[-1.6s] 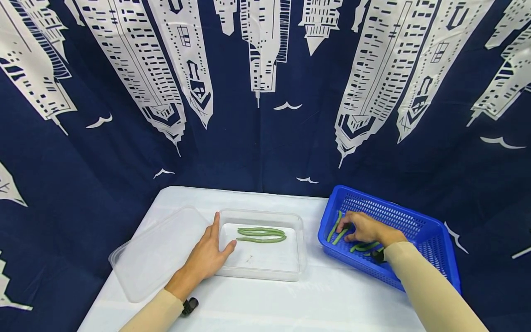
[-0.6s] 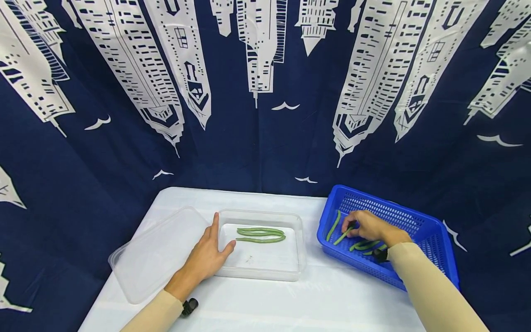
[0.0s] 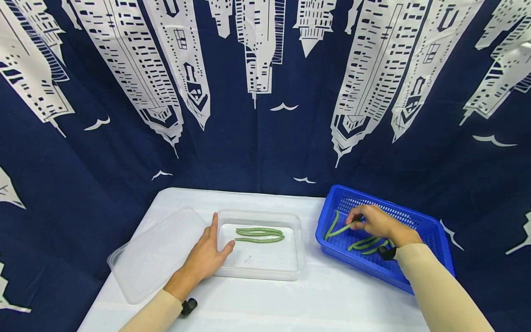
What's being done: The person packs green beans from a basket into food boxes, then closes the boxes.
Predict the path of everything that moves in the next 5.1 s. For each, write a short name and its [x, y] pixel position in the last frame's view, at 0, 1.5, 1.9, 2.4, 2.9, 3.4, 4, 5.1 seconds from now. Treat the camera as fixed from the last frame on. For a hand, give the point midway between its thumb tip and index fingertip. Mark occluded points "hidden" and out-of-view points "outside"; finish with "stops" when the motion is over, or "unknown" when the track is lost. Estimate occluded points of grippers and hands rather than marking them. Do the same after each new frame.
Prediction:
green bean: [344, 229] [292, 221] [271, 230] [259, 240] [259, 245] stops
right hand: [354, 227] [307, 224] [285, 232] [271, 241] [268, 245] [269, 244] [271, 239] [301, 222]

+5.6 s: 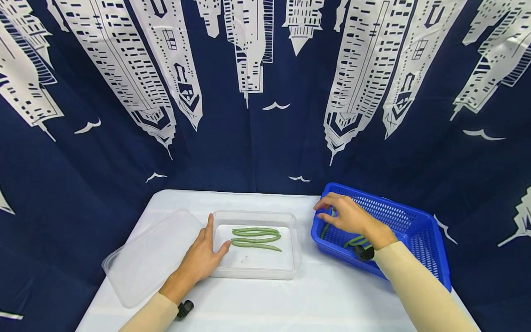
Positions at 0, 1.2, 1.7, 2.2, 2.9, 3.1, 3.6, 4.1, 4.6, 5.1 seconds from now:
green bean: [328, 225] [330, 226] [335, 229] [338, 228] [340, 219] [340, 216] [335, 214] [299, 220] [273, 229] [254, 240]
right hand: [323, 214] [335, 231] [339, 232] [341, 230] [344, 220] [344, 218] [337, 215] [306, 223] [278, 230] [257, 241]

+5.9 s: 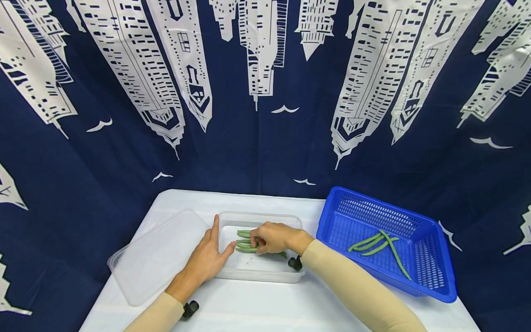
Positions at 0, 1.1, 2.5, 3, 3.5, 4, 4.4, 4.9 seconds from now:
long green bean: [395, 255] [395, 255] [395, 255] [395, 255] [395, 251] [392, 251] [386, 242] [371, 228]
right hand: [262, 252] [279, 239] [370, 229] [385, 240] [387, 242] [383, 238] [373, 228] [358, 221]

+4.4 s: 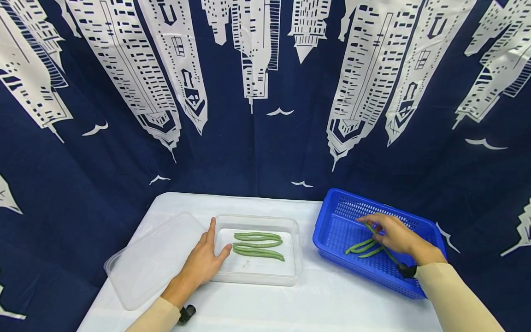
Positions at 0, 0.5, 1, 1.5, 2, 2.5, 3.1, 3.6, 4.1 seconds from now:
long green bean: [382, 243] [366, 230] [344, 228] [312, 230] [276, 236] [259, 244] [255, 256] [256, 269] [256, 269]
right hand: [370, 229] [354, 223] [336, 224] [307, 228] [272, 234] [253, 243] [250, 254] [251, 252] [255, 248]

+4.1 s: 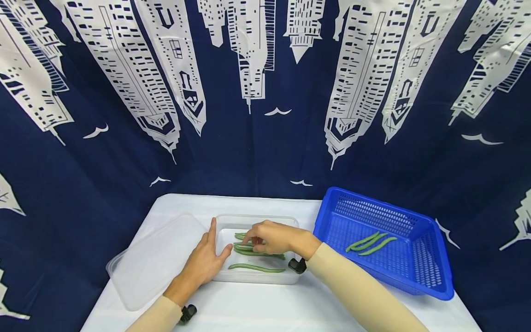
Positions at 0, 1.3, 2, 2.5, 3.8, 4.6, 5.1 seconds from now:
right hand: [255, 247] [326, 229] [355, 230] [368, 239] [370, 243] stops

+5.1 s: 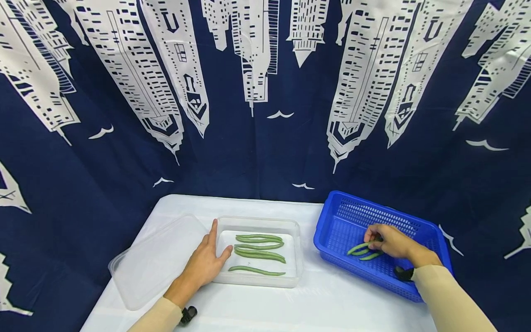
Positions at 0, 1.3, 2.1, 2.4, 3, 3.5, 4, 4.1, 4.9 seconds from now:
green bean: [366, 243] [342, 227] [310, 229] [295, 232] [267, 243] [259, 251] [256, 257] stops
right hand: [374, 246] [350, 229] [318, 231] [304, 235] [277, 245] [264, 253] [260, 258] [260, 259] [268, 249]

